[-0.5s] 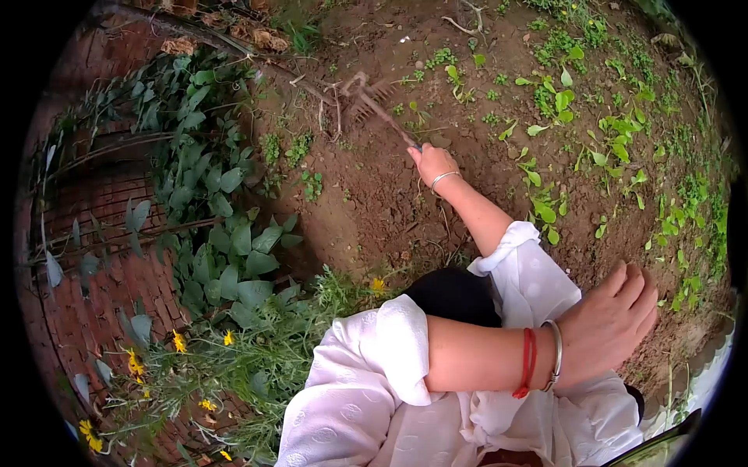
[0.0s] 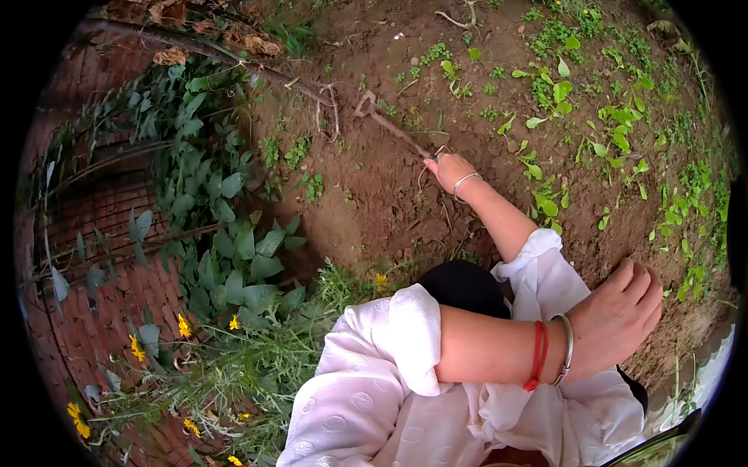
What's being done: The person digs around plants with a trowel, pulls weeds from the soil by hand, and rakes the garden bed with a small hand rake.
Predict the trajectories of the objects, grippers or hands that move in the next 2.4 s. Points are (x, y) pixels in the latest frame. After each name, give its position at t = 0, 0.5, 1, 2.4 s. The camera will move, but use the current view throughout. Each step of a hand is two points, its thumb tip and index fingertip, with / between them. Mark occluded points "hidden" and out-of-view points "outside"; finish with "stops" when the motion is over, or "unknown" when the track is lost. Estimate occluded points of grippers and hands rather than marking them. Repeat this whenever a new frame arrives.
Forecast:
small hand rake: (396, 131) (384, 160) (421, 194) (491, 143)
left hand: (636, 327)/(649, 289) (631, 314)/(643, 277) (627, 326)/(638, 292) (620, 324)/(635, 295)
right hand: (424, 160)/(442, 169) (416, 186)/(433, 194) (458, 230)/(474, 233) (509, 192)/(516, 205)

